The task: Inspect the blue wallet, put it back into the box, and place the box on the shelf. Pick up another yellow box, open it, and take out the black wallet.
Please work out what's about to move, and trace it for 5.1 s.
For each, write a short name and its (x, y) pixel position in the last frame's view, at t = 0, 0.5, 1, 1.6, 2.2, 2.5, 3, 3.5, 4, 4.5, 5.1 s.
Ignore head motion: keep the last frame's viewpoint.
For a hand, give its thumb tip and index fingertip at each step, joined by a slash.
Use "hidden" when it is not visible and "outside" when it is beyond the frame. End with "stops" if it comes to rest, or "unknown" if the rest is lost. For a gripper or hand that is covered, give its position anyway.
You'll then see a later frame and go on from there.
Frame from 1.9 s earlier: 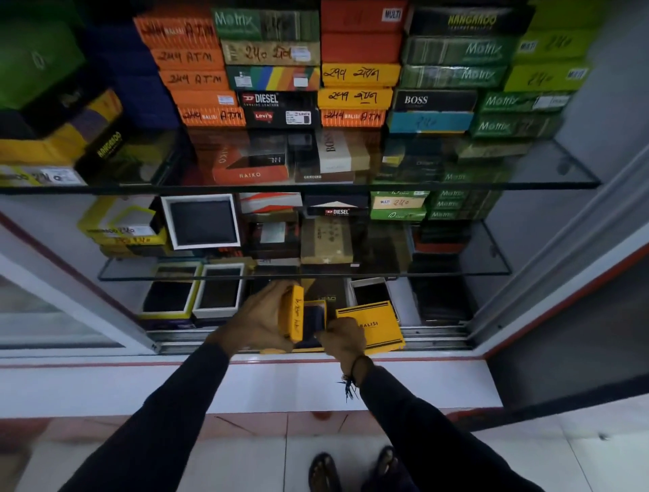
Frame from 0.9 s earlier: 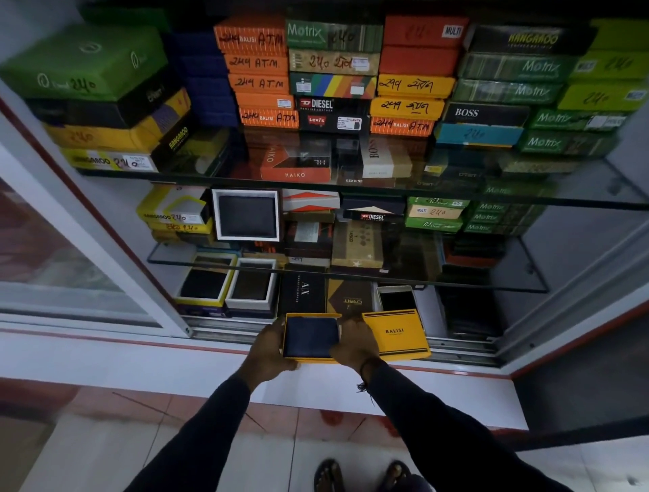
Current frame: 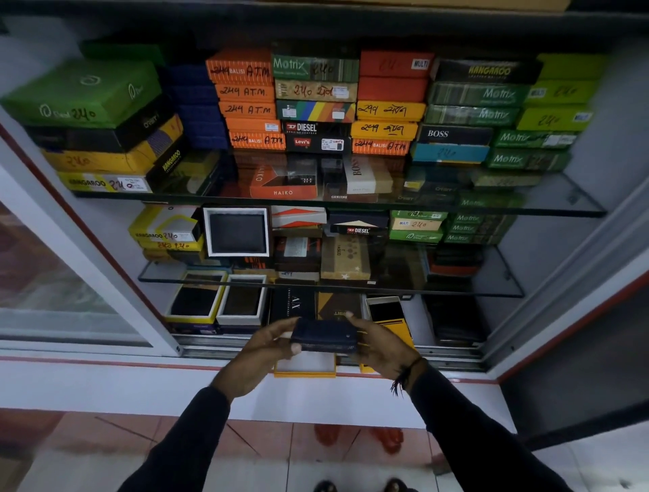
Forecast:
yellow wallet box: (305, 362) (305, 362) (305, 362) (305, 362) (305, 362) (305, 362) (305, 362) (319, 356) (321, 329) (340, 231) (337, 235)
blue zip wallet: (324, 335) (329, 339) (320, 320) (332, 340) (337, 341) (343, 341) (316, 347) (307, 348) (315, 326) (338, 233) (338, 235)
left hand: (302, 348)/(305, 322) (308, 345)/(319, 337) (325, 361)/(320, 342) (319, 374)/(323, 345) (318, 361)/(311, 315) (327, 364)/(331, 352) (302, 346)/(297, 343) (290, 353)/(286, 351) (296, 326)/(287, 315) (324, 240)/(310, 227) (359, 300)/(358, 289)
right hand: (347, 319)/(340, 324) (344, 335)/(335, 332) (309, 349)/(302, 355) (367, 315)/(364, 312) (363, 326)/(351, 333) (371, 347)/(359, 325) (331, 344)/(334, 337) (324, 355)/(327, 345) (334, 322)/(346, 313) (355, 239)/(368, 226) (423, 290)/(422, 289)

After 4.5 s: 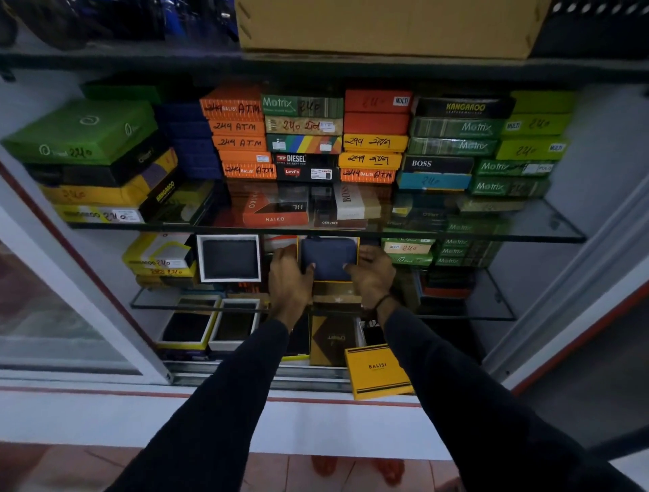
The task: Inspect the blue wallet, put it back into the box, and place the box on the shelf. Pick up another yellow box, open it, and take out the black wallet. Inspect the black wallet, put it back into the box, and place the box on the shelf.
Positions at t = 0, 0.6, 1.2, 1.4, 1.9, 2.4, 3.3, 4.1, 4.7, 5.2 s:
yellow wallet box: (378, 371) (378, 371) (388, 368) (383, 372) (332, 381) (324, 382) (341, 400) stops
black zip wallet: hidden hidden hidden (388, 373) (329, 377) (323, 376) (330, 368) (334, 356) (372, 398) (352, 360)
left hand: (315, 266)/(301, 253) (349, 326)/(348, 315) (403, 401)/(395, 332) (379, 387)/(374, 324) (317, 419)/(317, 367) (318, 410)/(313, 363) (308, 382)/(327, 366) (326, 388)/(318, 369) (347, 431)/(357, 370) (328, 377)/(337, 354)
right hand: (345, 264)/(358, 252) (414, 315)/(413, 315) (404, 373)/(403, 380) (397, 378)/(401, 377) (351, 386)/(356, 381) (322, 364)/(339, 357) (347, 357)/(339, 354) (318, 384)/(328, 390) (366, 364)/(359, 370) (367, 374)/(370, 357)

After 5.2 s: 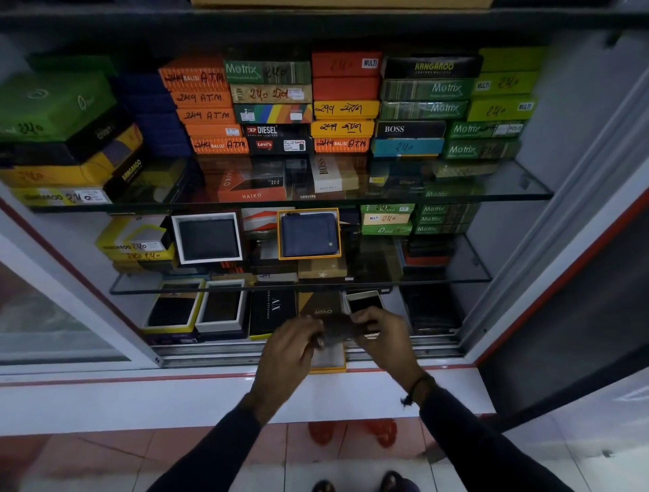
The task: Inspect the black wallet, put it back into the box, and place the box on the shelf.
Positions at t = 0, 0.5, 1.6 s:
yellow wallet box: (324, 355) (324, 355) (394, 221)
black zip wallet: (337, 328) (321, 346) (386, 231)
left hand: (314, 346)/(321, 323) (305, 335)/(301, 331) (368, 233)/(358, 224)
right hand: (352, 341)/(354, 325) (330, 345)/(340, 329) (404, 238)/(417, 224)

